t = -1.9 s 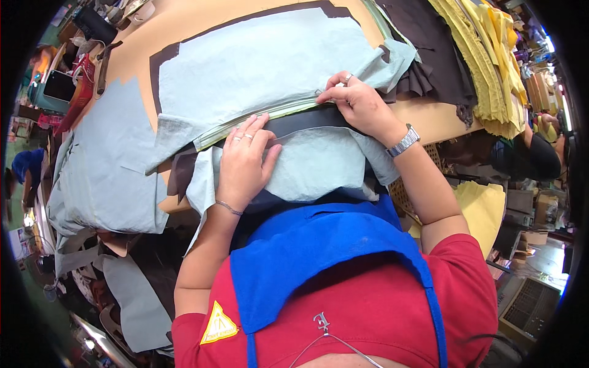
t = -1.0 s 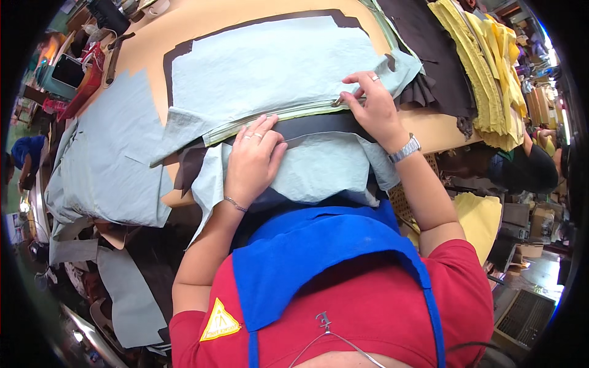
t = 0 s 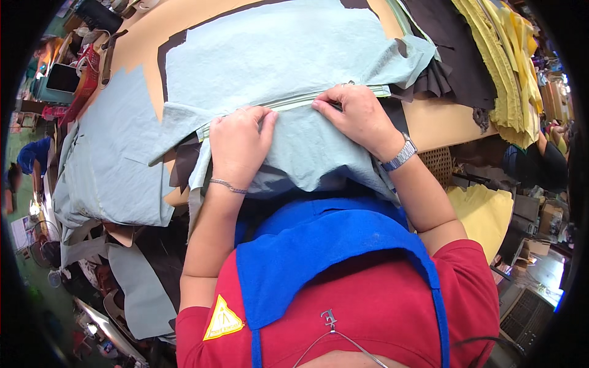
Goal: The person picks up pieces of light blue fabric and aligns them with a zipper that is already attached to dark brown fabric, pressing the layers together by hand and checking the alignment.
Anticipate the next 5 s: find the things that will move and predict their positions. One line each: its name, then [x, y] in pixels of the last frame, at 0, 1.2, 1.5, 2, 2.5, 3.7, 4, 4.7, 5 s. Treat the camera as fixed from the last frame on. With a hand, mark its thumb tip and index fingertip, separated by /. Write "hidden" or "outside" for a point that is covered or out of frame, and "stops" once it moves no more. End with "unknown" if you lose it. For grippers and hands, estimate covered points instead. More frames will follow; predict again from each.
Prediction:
light blue fabric piece: [299, 149] [296, 149] [306, 152] [318, 138] [321, 137] [339, 136] stops
left hand: [275, 114]/[265, 114] [267, 112]/[257, 114] [307, 133]/[299, 110] [329, 147]/[309, 106] [330, 148]/[309, 106] [349, 148]/[325, 104] stops
right hand: [317, 106]/[321, 103] [314, 104]/[319, 102] [314, 104]/[317, 101] [342, 105]/[345, 102] [340, 103]/[343, 101] [388, 123]/[371, 99] [412, 94]/[421, 98] [377, 148]/[396, 132] [363, 140]/[375, 129]

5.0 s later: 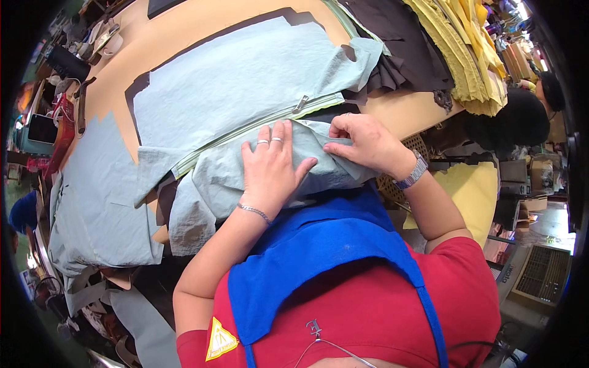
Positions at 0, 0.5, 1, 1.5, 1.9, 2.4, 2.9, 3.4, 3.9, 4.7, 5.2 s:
light blue fabric piece: [304, 151] [302, 151] [303, 149] [303, 149] [252, 165] [255, 163] [254, 164] [256, 165] [262, 160] [253, 164] [252, 177]
left hand: [313, 160]/[283, 123] [313, 161]/[285, 123] [312, 160]/[286, 121] [315, 159]/[290, 119] [327, 153]/[304, 112] [332, 154]/[306, 113] [333, 156]/[311, 110] [338, 150]/[315, 108] [342, 148]/[322, 105] [341, 147]/[322, 108] [219, 154]/[211, 148]
right hand: [326, 149]/[336, 136] [317, 130]/[325, 124] [316, 104]/[321, 101] [316, 108]/[323, 104] [315, 108]/[323, 103] [332, 106]/[336, 103] [331, 104]/[335, 103] [329, 106]/[335, 102] [347, 101]/[349, 98] [341, 104]/[337, 96] [262, 157]/[252, 140]

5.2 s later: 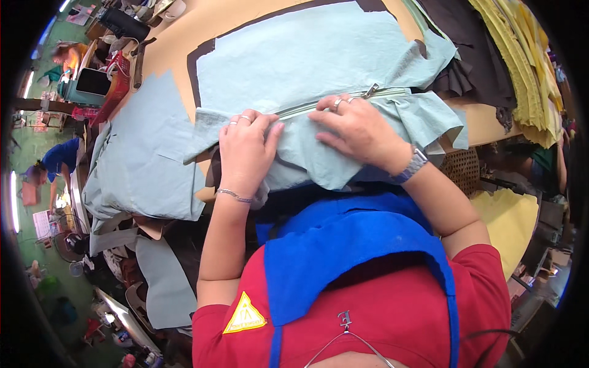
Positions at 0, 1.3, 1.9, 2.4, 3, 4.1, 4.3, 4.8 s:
light blue fabric piece: [308, 154] [303, 156] [306, 157] [305, 158] [302, 163] [296, 163] stops
left hand: [279, 125]/[272, 117] [253, 130]/[251, 145] [246, 131]/[236, 135] [247, 129]/[237, 134] [245, 130]/[238, 133] [241, 139]/[247, 125] [240, 139]/[242, 127] [242, 136]/[241, 125]
right hand: [322, 135]/[315, 117] [314, 134]/[300, 119] [319, 133]/[304, 118] [318, 132]/[300, 117] [309, 133]/[282, 117] [299, 135]/[274, 119] [299, 136]/[273, 119] [291, 134]/[263, 121]

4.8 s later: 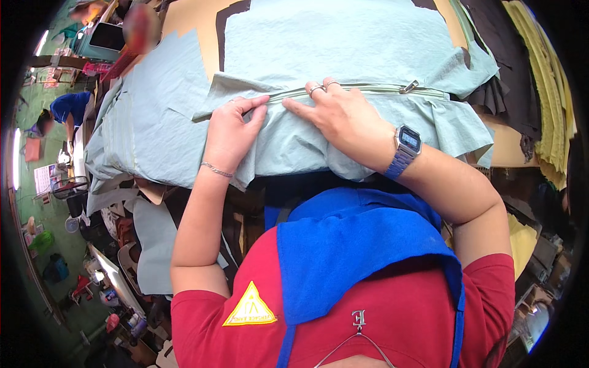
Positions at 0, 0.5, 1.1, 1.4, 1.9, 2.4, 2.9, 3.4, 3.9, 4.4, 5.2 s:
light blue fabric piece: [318, 147] [315, 149] [315, 153] [316, 152] [338, 156] [354, 140] [341, 137] [348, 126] [333, 137] [353, 123] [346, 135]
dark brown zippered panel with light blue lining: [335, 43] [335, 43] [335, 43] [335, 43] [335, 43] [335, 43] [336, 36] [343, 32] [344, 28] [343, 29] [338, 34]
left hand: [264, 108]/[265, 97] [260, 106]/[260, 100] [256, 109]/[253, 110] [258, 108]/[252, 110] [253, 110]/[252, 97] [252, 109]/[254, 96] [253, 110]/[253, 97] [225, 131]/[208, 109] [180, 128]/[183, 122] [171, 140]/[148, 128] [221, 109]/[223, 104]
right hand: [320, 115]/[291, 96] [315, 122]/[292, 97] [311, 121]/[292, 94] [312, 121]/[293, 97] [281, 128]/[274, 106] [366, 152]/[365, 98] [444, 104]/[441, 90] [467, 111]/[458, 90] [471, 109]/[464, 93] [471, 111]/[466, 93] [474, 104]/[471, 93]

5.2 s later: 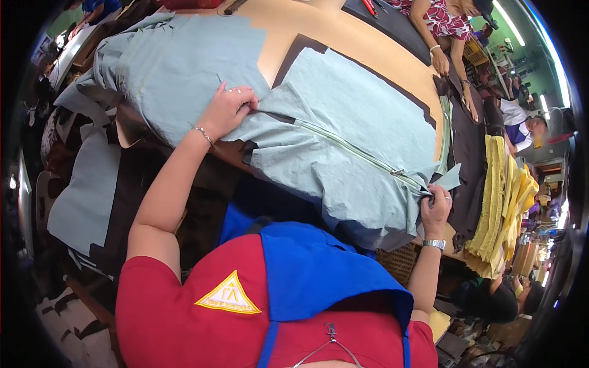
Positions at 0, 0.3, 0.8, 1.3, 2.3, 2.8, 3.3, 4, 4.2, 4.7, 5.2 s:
light blue fabric piece: [331, 182] [343, 186] [357, 198] [357, 198] [354, 196] [339, 188] [335, 189] [332, 189] [336, 193] [335, 202] [140, 193]
dark brown zippered panel with light blue lining: [359, 109] [366, 114] [378, 125] [376, 124] [380, 124] [382, 124] [379, 122] [380, 124] [380, 124] [365, 124] [106, 166]
left hand: [247, 106]/[252, 103] [242, 104]/[245, 102] [246, 127]/[233, 120] [245, 123]/[235, 121] [247, 120]/[254, 104] [243, 113]/[241, 114] [295, 152]/[296, 135] [313, 154]/[317, 136] [307, 152]/[310, 138] [321, 171]/[324, 157] [43, 188]/[54, 185]
right hand: [428, 197]/[430, 189] [461, 196]/[462, 190] [460, 202]/[462, 196] [458, 204]/[459, 198] [461, 200]/[464, 188] [349, 163]/[350, 151] [342, 166]/[348, 145] [331, 157]/[336, 148] [339, 162]/[344, 156] [352, 184]/[359, 165] [393, 168]/[394, 161]

